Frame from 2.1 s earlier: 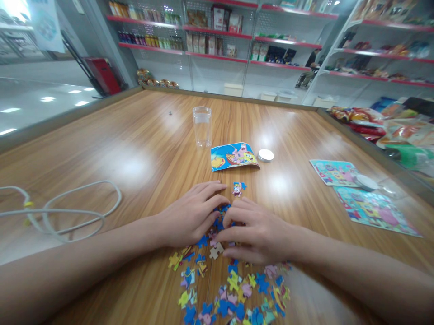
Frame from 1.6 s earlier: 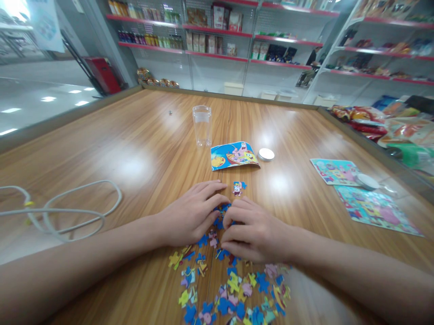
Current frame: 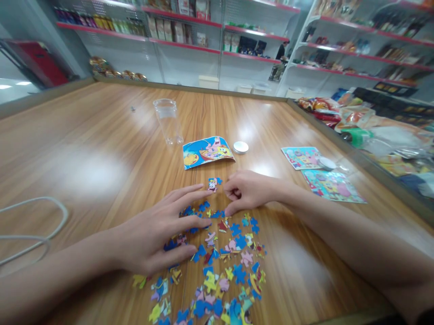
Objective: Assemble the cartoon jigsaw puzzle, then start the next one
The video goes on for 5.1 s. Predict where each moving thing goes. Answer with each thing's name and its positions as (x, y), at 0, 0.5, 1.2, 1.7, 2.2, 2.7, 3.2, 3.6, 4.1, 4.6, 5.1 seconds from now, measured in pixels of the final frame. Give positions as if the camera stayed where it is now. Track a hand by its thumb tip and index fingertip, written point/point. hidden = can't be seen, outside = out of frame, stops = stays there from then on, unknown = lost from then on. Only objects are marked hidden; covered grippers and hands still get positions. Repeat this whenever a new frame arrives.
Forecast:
pink and yellow puzzle piece: hidden hidden hidden hidden hidden (242, 217) (246, 221) (248, 227) (248, 224) (247, 225) hidden
left hand: (190, 245)/(211, 227) (190, 244)/(207, 229) (185, 263)/(219, 233) (189, 263)/(219, 232) (191, 260)/(217, 230) (193, 241)/(213, 224) (188, 208)/(202, 211) (190, 204)/(199, 208) (186, 201)/(191, 196) (177, 208)/(184, 208) (177, 209)/(176, 212)
right hand: (226, 214)/(241, 201) (233, 225)/(248, 204) (241, 251)/(247, 244) (240, 259)/(245, 244) (231, 221)/(235, 225) (239, 222)/(244, 228) (243, 225)/(247, 232) (247, 227)/(258, 235) (244, 226)/(256, 232) (246, 226)/(256, 232) (241, 227)/(247, 232)

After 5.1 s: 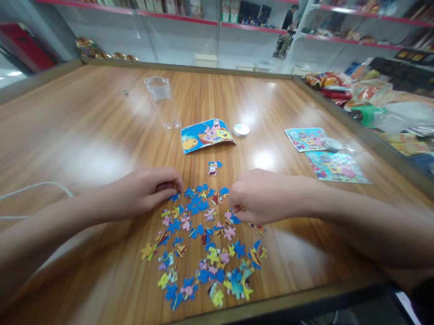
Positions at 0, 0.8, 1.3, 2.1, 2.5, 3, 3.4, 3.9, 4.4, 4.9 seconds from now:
small section of joined puzzle pieces: (214, 168) (214, 168) (212, 168) (217, 161) stops
pink and yellow puzzle piece: hidden hidden (227, 169) (220, 173) (220, 172) (221, 172) (217, 172) stops
left hand: (178, 193)/(178, 195) (186, 177)/(187, 178) (201, 169)/(211, 170) (202, 172)/(217, 170) (203, 172)/(217, 171) (202, 173)/(220, 171) (203, 173)/(216, 172) (203, 172)/(219, 171) (200, 171)/(215, 169) (200, 160)/(205, 152)
right hand: (242, 208)/(247, 212) (222, 164)/(229, 170) (230, 164)/(235, 165) (226, 174)/(223, 169) (226, 174)/(220, 170) (230, 172)/(222, 168) (230, 174)/(219, 171) (231, 164)/(221, 162) (231, 163)/(222, 160) (223, 166)/(221, 150)

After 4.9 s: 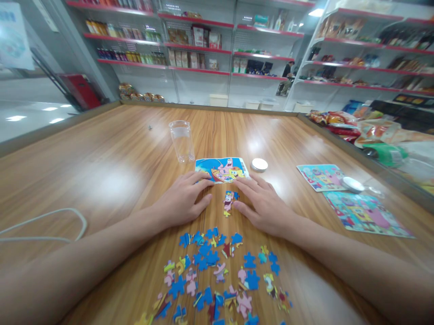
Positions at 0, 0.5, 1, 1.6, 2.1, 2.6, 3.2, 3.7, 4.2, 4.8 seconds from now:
round silver metal lid: (259, 164) (259, 164) (256, 169) (249, 171) (248, 171) (254, 168) (263, 180) (264, 181) (264, 184) (268, 185)
white round lid liner: hidden hidden (265, 179) (261, 176) (262, 177) (264, 176) hidden hidden hidden (278, 209)
left hand: (211, 196)/(216, 186) (210, 196)/(216, 184) (211, 199)/(220, 179) (211, 199)/(222, 184) (210, 197)/(223, 189) (210, 200)/(222, 192) (210, 200)/(221, 193) (210, 200)/(220, 192) (211, 200)/(221, 193) (210, 200)/(223, 197)
right hand: (235, 204)/(233, 185) (237, 200)/(235, 185) (255, 179)/(256, 173) (257, 178)/(253, 174) (261, 180)/(253, 167) (258, 175)/(255, 168) (258, 182)/(255, 176) (261, 177)/(263, 180) (258, 179)/(265, 189) (262, 183)/(269, 188)

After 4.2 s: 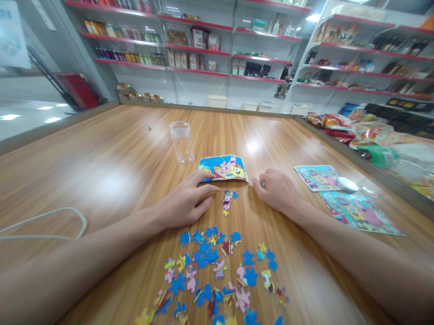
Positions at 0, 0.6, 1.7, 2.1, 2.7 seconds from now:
round silver metal lid: (262, 183) (266, 184) (231, 196) (227, 194) (237, 206)
white round lid liner: hidden (275, 209) (246, 203) (245, 195) (239, 206)
left hand: (210, 199)/(220, 193) (209, 200)/(222, 196) (224, 211)/(232, 209) (221, 207)/(232, 199) (223, 216)/(238, 211)
right hand: (256, 179)/(263, 189) (260, 183)/(267, 188) (243, 204)/(249, 207) (241, 193)/(245, 194) (238, 203)/(230, 200)

